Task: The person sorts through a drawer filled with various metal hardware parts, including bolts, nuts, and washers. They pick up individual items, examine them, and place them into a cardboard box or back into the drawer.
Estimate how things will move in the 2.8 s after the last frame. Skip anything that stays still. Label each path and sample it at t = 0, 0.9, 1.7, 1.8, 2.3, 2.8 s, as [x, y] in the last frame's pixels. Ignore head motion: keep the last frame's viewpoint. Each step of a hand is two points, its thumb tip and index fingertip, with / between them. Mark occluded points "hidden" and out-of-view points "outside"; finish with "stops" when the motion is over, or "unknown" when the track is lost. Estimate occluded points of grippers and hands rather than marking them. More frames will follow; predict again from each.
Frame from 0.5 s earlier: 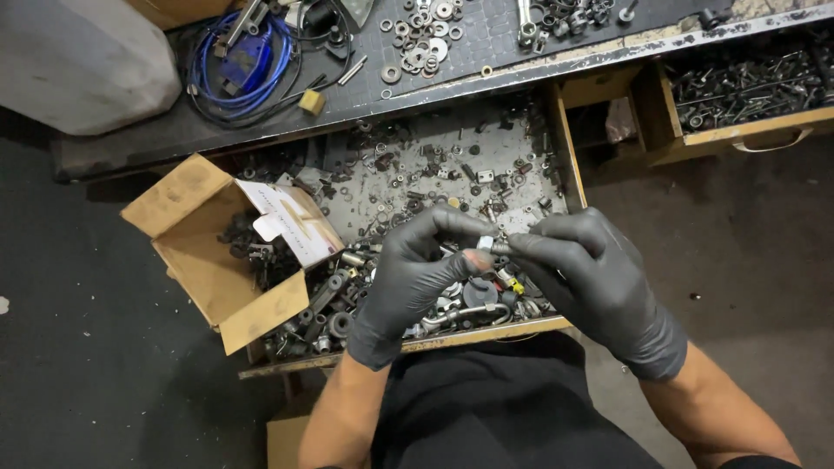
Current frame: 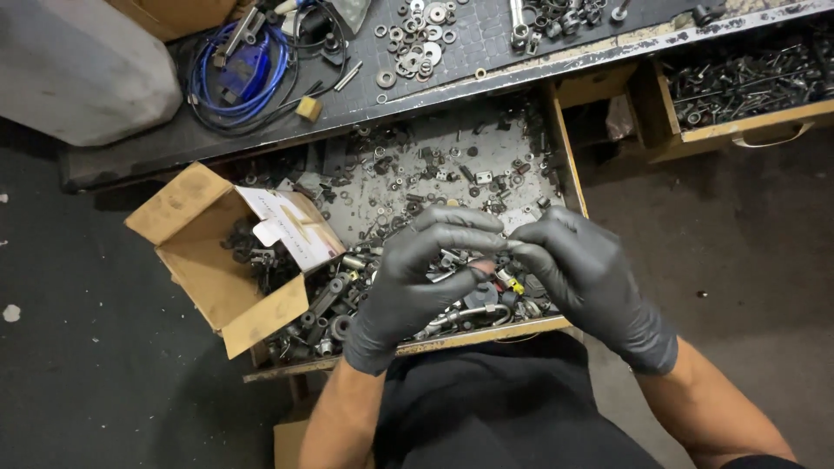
silver hex nut: hidden hidden [482, 252] [486, 256] [489, 250] [503, 248]
dark metal bolt: [513, 244] [532, 213] [505, 246] [506, 253] [504, 250] [513, 253]
left hand: [501, 264]/[500, 240] [459, 229]/[451, 203] [479, 258]/[487, 243] [482, 252]/[492, 236] [485, 248]/[496, 230] [507, 250]/[520, 238]
right hand: [517, 245]/[505, 241] [545, 213]/[540, 212] [513, 251]/[512, 242] [509, 257]/[507, 246] [516, 258]/[509, 245] [536, 253]/[516, 251]

